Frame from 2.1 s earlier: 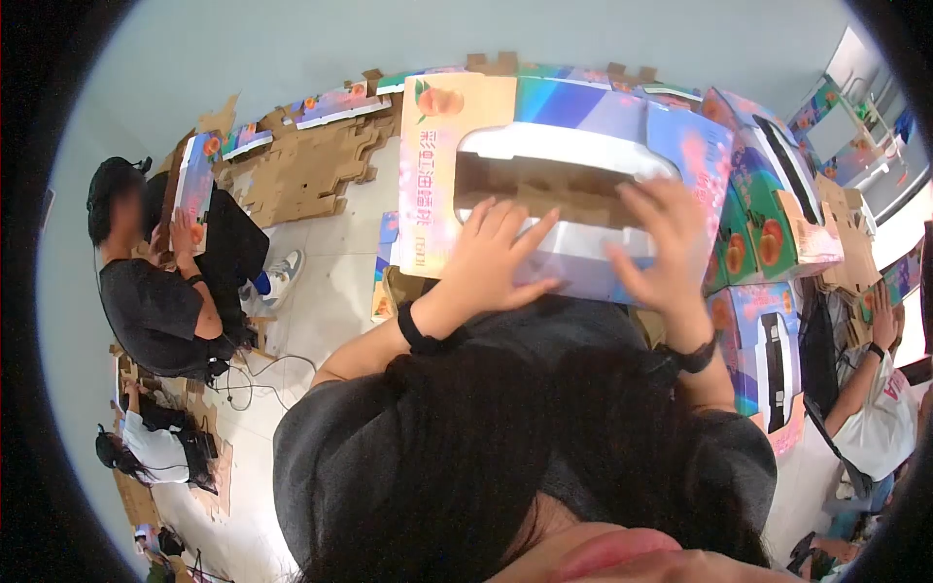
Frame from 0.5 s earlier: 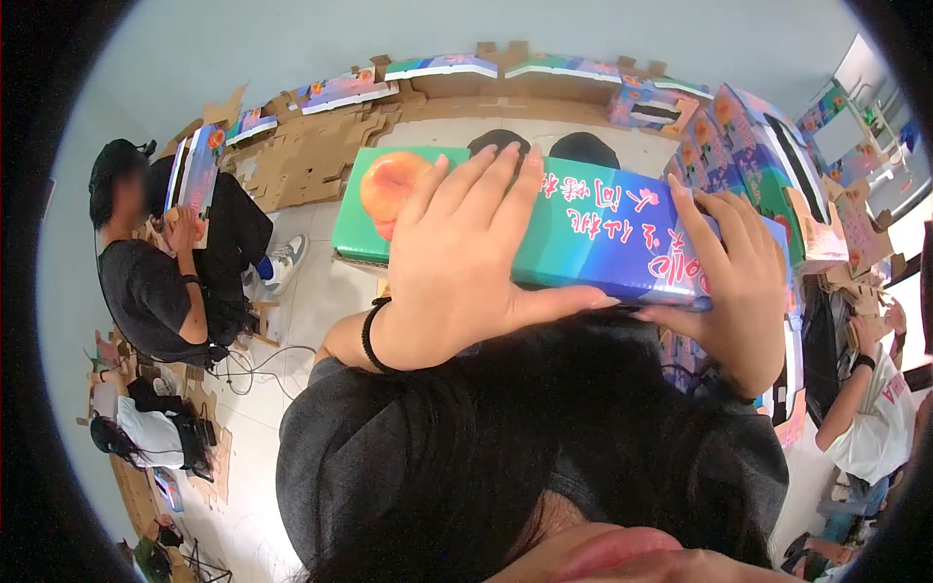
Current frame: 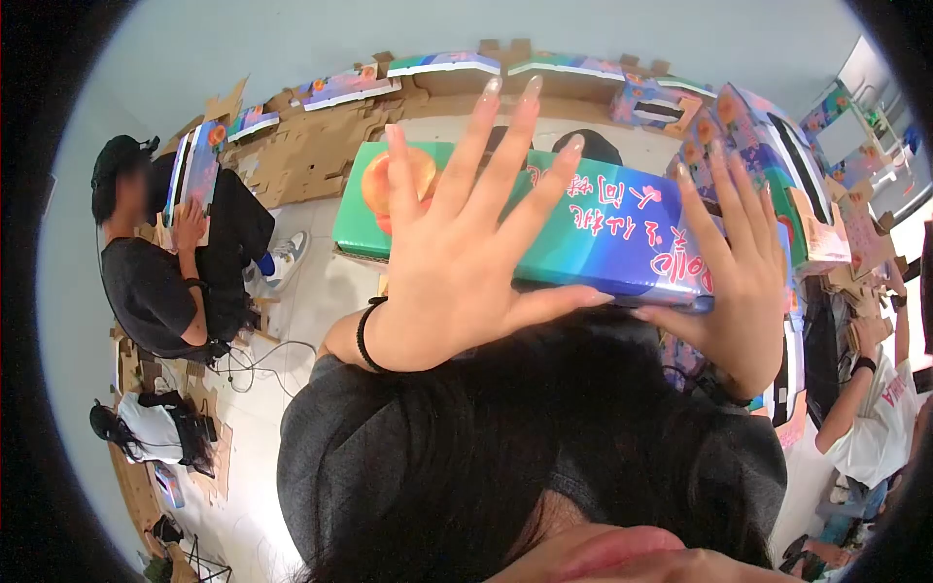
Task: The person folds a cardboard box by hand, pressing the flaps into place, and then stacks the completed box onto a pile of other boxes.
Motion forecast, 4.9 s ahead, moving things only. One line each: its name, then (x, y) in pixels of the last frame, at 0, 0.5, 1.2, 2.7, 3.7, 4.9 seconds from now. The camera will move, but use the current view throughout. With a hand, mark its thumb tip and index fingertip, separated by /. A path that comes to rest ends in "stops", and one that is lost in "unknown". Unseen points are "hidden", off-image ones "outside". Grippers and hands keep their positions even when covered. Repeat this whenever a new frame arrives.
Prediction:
colorful peach-print cardboard box: (561, 226) (556, 229) (590, 193) (562, 187) (565, 187) (543, 143)
right hand: (656, 305)/(686, 181) (634, 320)/(720, 162) (649, 197)/(681, 117) (589, 295)/(594, 202) unknown

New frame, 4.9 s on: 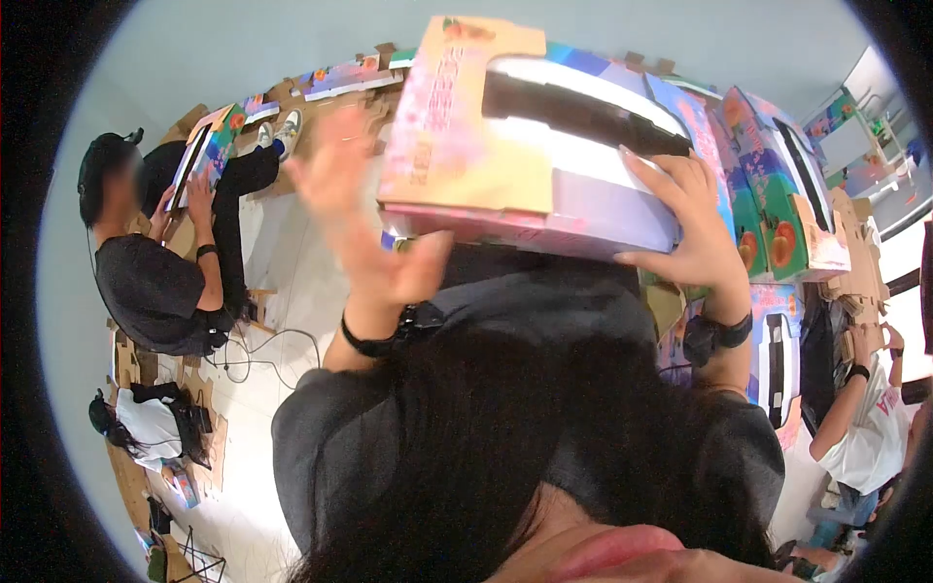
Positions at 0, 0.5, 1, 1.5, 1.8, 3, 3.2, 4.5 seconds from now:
colorful peach-print cardboard box: (554, 143) (546, 111) (557, 139) (550, 160) (540, 161) (631, 161) (681, 163) (781, 356)
left hand: (456, 235)/(353, 122) (507, 264)/(438, 176) (568, 282)/(576, 184) (431, 187)/(329, 140) (400, 231)/(378, 182) (488, 238)/(459, 168) (479, 237)/(442, 164) (465, 221)/(460, 177)
right hand: (630, 257)/(628, 157) (593, 226)/(587, 139) (582, 241)/(577, 164) (578, 272)/(573, 206) (591, 257)/(567, 196) (742, 154)/(702, 128) (790, 187)/(765, 156) (764, 385)/(796, 335)

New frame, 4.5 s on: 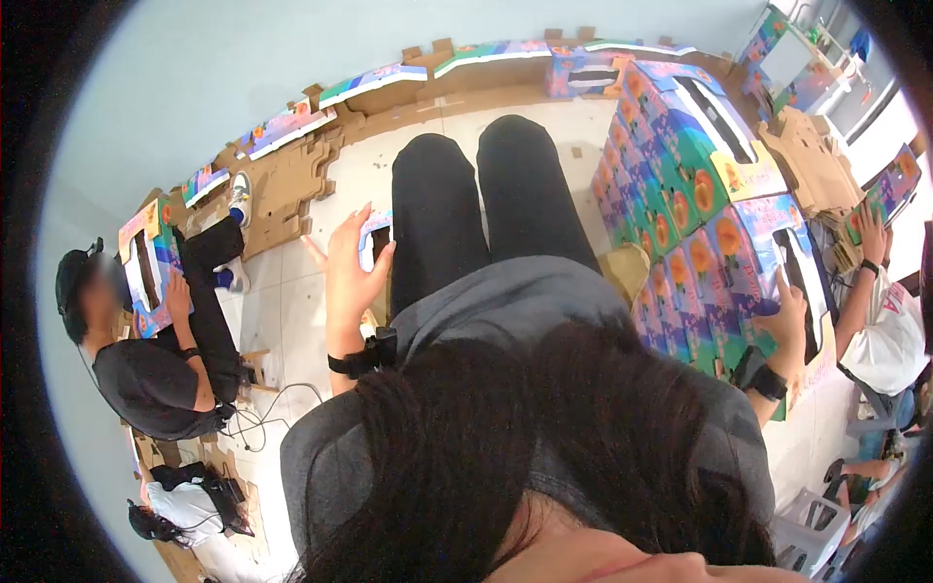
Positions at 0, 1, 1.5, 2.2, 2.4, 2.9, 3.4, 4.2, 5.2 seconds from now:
colorful peach-print cardboard box: (152, 267) (152, 267) (152, 267) (364, 206) (363, 210) (358, 200) (324, 150) (426, 126) (439, 125)
left hand: (389, 247)/(370, 206) (340, 270)/(336, 267) (369, 282)/(359, 304) (383, 275)/(364, 256) (401, 296)/(370, 257) (395, 274)/(361, 252) (351, 225)/(319, 210) (377, 237)/(373, 204) (467, 195)/(442, 145)
right hand: (758, 326)/(780, 266) (491, 254)/(508, 232) (478, 250)/(496, 235) (479, 244)/(499, 236) (479, 245)/(499, 238) (474, 244)/(499, 236) (465, 218)/(486, 207) (485, 166)/(495, 125) (483, 147)/(512, 146)

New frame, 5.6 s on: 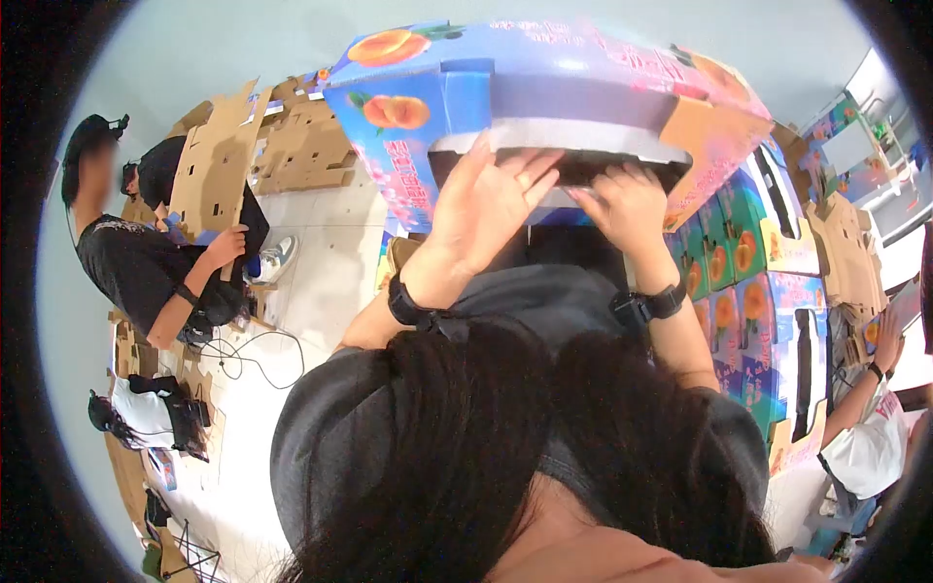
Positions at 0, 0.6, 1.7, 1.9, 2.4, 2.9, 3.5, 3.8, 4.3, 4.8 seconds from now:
colorful peach-print cardboard box: (551, 131) (543, 140) (554, 137) (557, 138) (560, 147) (570, 137) (670, 88) (626, 79) (634, 87) (625, 98)
left hand: (477, 133)/(535, 120) (458, 185)/(509, 126) (491, 162)/(538, 120) (485, 164)/(539, 116) (487, 184)/(543, 129) (518, 177)/(593, 165) (540, 199)/(557, 166) (530, 191)/(489, 122) (517, 189)/(483, 117) (500, 192)/(463, 121)
right hand: (570, 192)/(600, 192) (645, 286)/(651, 256) (669, 224)/(703, 114) (667, 227)/(704, 117) (669, 235)/(709, 127) (679, 210)/(721, 122) (739, 156)/(791, 135) (670, 168)/(707, 145) (669, 171)/(696, 148) (632, 209)/(649, 173)

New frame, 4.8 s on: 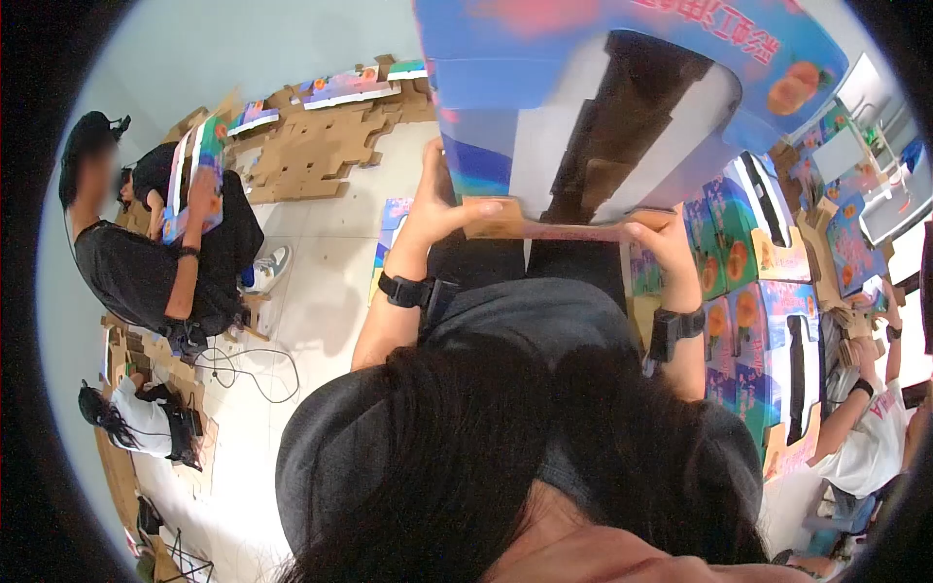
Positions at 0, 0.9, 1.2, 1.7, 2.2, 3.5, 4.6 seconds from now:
colorful peach-print cardboard box: (620, 114) (607, 93) (627, 109) (621, 118) (634, 123) (591, 112) (572, 137)
left hand: (498, 206)/(462, 135) (483, 124)/(395, 34) (466, 122)/(430, 46) (486, 155)/(443, 49) (488, 171)/(437, 70) (501, 159)/(475, 124) (469, 162)/(450, 138)
right hand: (625, 222)/(642, 186) (636, 206)/(648, 171) (692, 227)/(708, 184) (775, 238)/(766, 190) (779, 145)/(761, 120) (657, 180)/(666, 158) (633, 212)/(634, 183)

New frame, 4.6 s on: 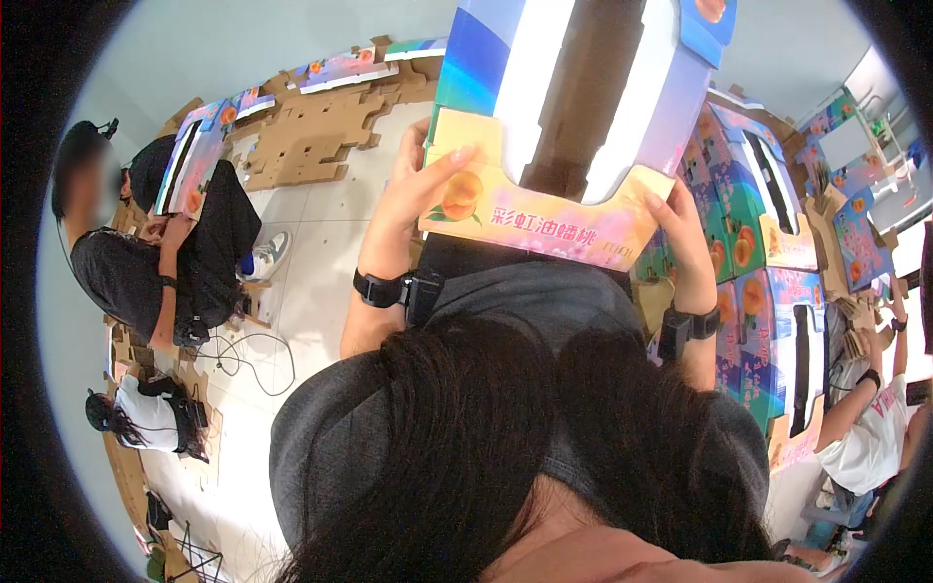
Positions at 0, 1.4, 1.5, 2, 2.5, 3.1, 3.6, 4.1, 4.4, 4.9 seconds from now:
colorful peach-print cardboard box: (576, 117) (546, 168) (541, 172) (548, 173) (544, 145) (544, 146) (545, 146) (543, 148) (543, 145) (535, 173)
left hand: (466, 143)/(446, 118) (514, 275)/(518, 176) (510, 272)/(518, 174) (499, 268)/(526, 185) (502, 226)/(526, 154) (502, 232)/(527, 165) (503, 233)/(531, 173) (504, 235)/(533, 179) (525, 255)/(546, 176) (419, 113)/(479, 97)
right hand: (640, 196)/(641, 164) (635, 98)/(634, 62) (640, 118)/(637, 68) (620, 279)/(616, 201) (617, 239)/(615, 159) (603, 209)/(630, 136) (579, 192)/(601, 162) (583, 193)/(602, 168) (585, 191)/(604, 168) (585, 224)/(599, 195)

